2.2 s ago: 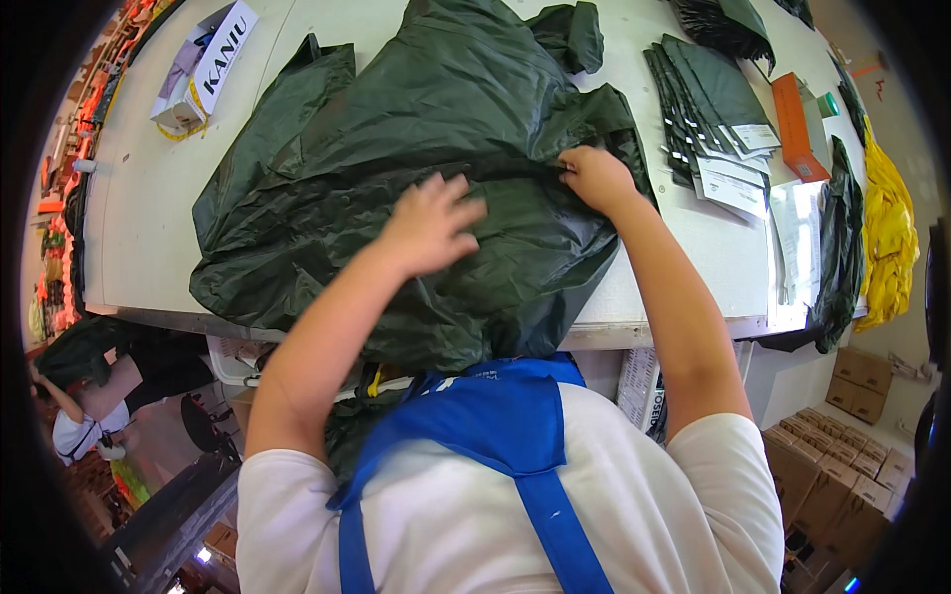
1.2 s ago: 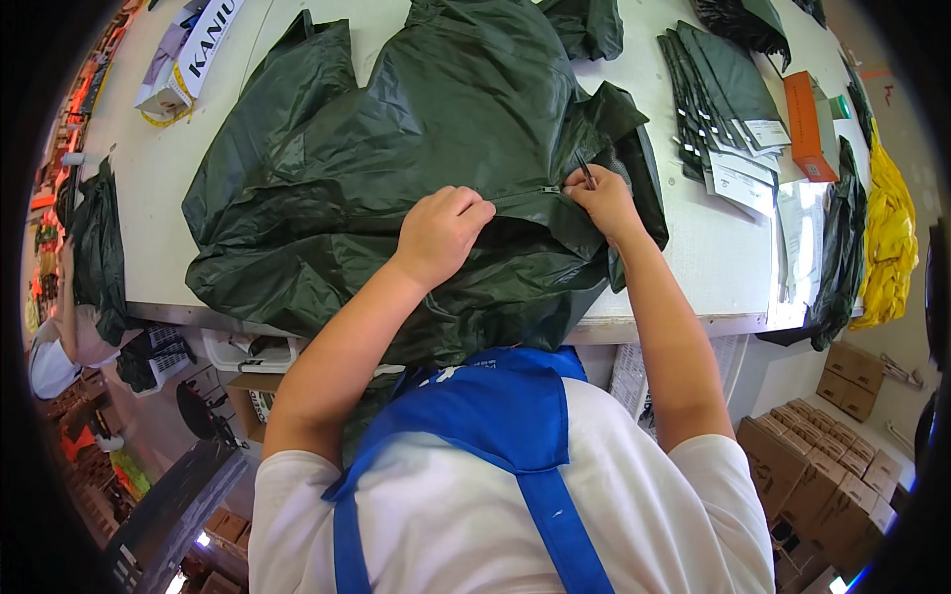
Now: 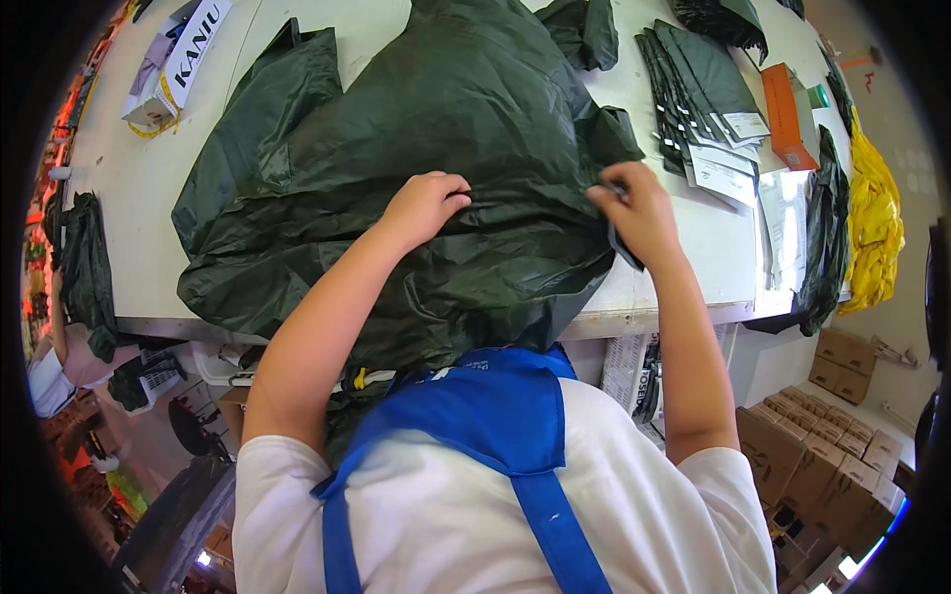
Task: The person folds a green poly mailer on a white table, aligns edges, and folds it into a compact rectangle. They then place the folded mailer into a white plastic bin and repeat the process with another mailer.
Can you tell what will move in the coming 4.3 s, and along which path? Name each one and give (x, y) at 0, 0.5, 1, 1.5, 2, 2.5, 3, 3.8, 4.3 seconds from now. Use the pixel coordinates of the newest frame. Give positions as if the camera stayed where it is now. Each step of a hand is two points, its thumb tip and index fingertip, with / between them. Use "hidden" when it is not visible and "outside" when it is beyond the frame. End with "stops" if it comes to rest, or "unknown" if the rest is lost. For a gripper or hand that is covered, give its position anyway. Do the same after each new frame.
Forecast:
dark green raincoat: (431, 200) (438, 188) (436, 192) (447, 197) (444, 199) (424, 200) (391, 234) stops
small metal thread snips: (615, 190) (576, 143) (589, 141) (528, 158) (457, 183) (476, 184) (333, 288) (351, 287) (357, 289)
left hand: (465, 201)/(464, 194) (461, 179)/(457, 172) (457, 186)/(445, 180) (352, 223)/(349, 214) (345, 217)/(340, 212) (325, 230)/(314, 219) (323, 306)/(307, 296) (295, 317)/(320, 288) (334, 309)/(346, 292)
right hand: (592, 192)/(607, 186) (575, 162)/(578, 155) (584, 160)/(590, 154) (535, 181)/(532, 168) (453, 199)/(457, 187) (471, 198)/(478, 185) (338, 290)/(308, 276) (360, 280)/(324, 277) (356, 295)/(333, 285)

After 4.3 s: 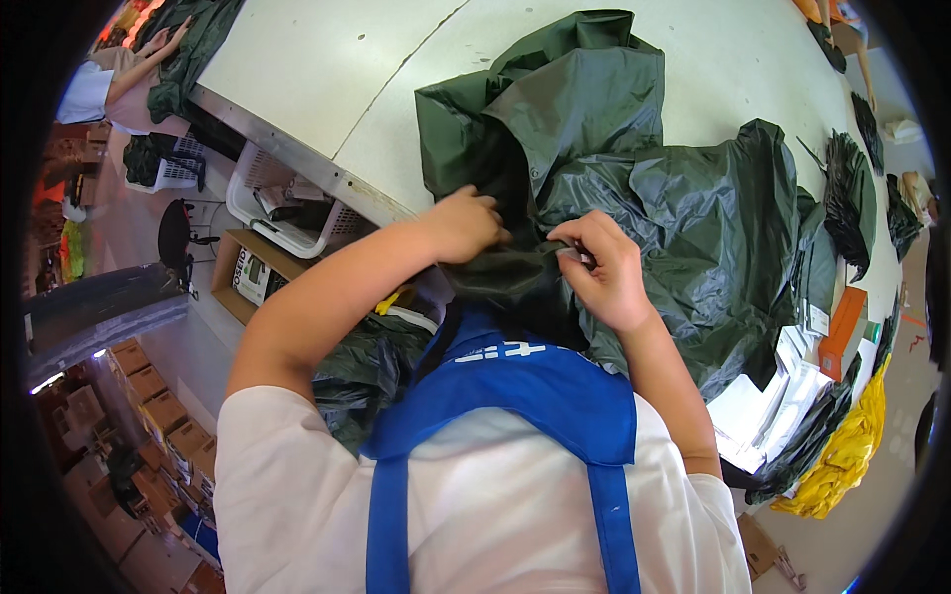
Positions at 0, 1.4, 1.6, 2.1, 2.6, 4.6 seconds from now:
dark green raincoat: (617, 230) (620, 228) (617, 231) (605, 236) (643, 169) (638, 138)
small metal thread snips: (581, 255) (569, 251) (557, 257) hidden hidden hidden
left hand: (481, 241)/(499, 235) (525, 215)/(521, 183) (521, 244)/(520, 204) (431, 143)/(430, 123) outside (433, 98)/(430, 105)
right hand: (570, 257)/(563, 235) (564, 237)/(558, 217) (557, 249)/(550, 230) (714, 374)/(713, 384) (858, 371)/(858, 360) (800, 376)/(801, 374)

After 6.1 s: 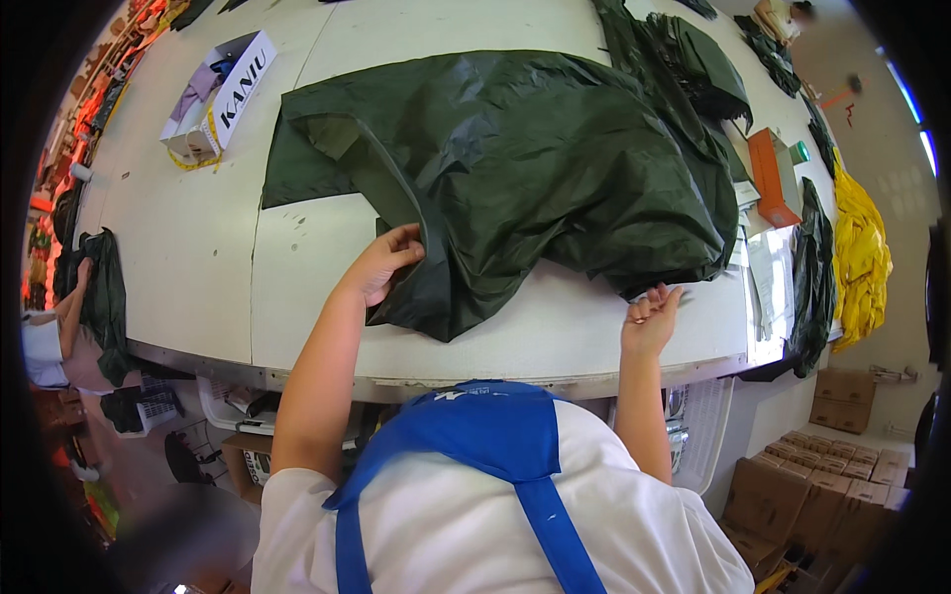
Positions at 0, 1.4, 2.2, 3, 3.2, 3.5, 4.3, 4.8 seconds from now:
dark green raincoat: (528, 171) (457, 215) (456, 216) (441, 225) (441, 224) (435, 220) (464, 213) (475, 158)
small metal thread snips: (669, 298) hidden hidden hidden hidden hidden (692, 301) (692, 301)
left hand: (425, 253)/(428, 223) (232, 346)/(239, 351) (287, 306)/(261, 284) (249, 183)/(239, 192) (240, 178)/(236, 179) (228, 126)/(222, 130) (459, 340)/(479, 294) (464, 228)/(480, 207)
right hand: (679, 280)/(669, 289) (701, 311)/(693, 311) (699, 282)/(688, 273) (719, 250)/(736, 256) (730, 253)/(742, 262) (735, 249)/(750, 261) (657, 342)/(660, 326) (672, 275)/(675, 269)

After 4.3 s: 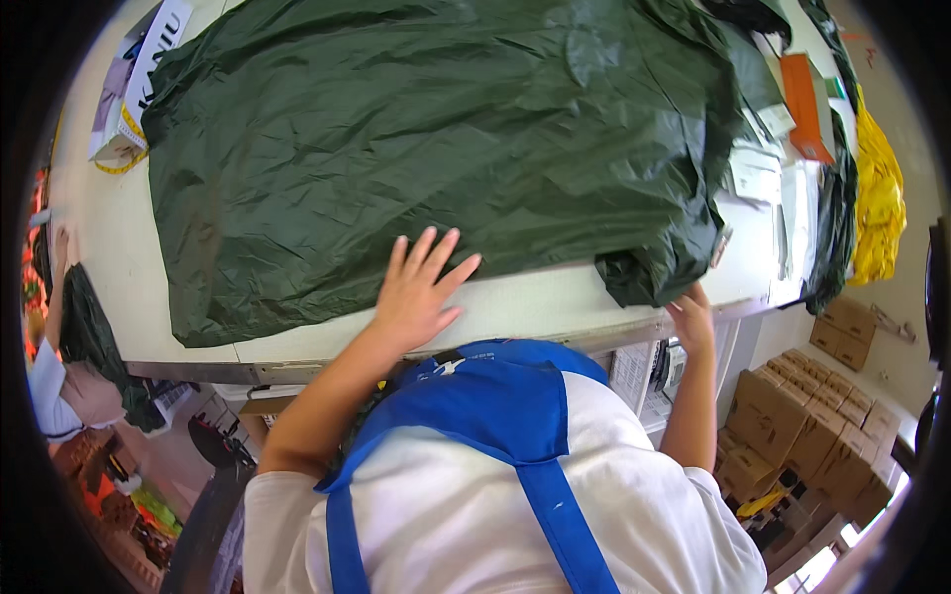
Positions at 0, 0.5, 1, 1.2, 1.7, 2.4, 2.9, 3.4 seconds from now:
dark green raincoat: (446, 134) (466, 91) (519, 150) (504, 133) (490, 180) (484, 182) (520, 158) (505, 174)
left hand: (456, 305)/(473, 253) (443, 184)/(462, 152) (447, 254)/(479, 231) (452, 258)/(485, 236) (499, 309)/(520, 282) (600, 306)/(586, 285) (558, 330)/(541, 303) (552, 357)/(539, 348)
right hand: (682, 285)/(684, 264) (713, 230)/(713, 216) (769, 328)/(744, 293) (626, 370)/(646, 322) (658, 437)/(645, 424) (687, 240)/(669, 214) (747, 142)/(736, 138) (745, 175)/(766, 159)

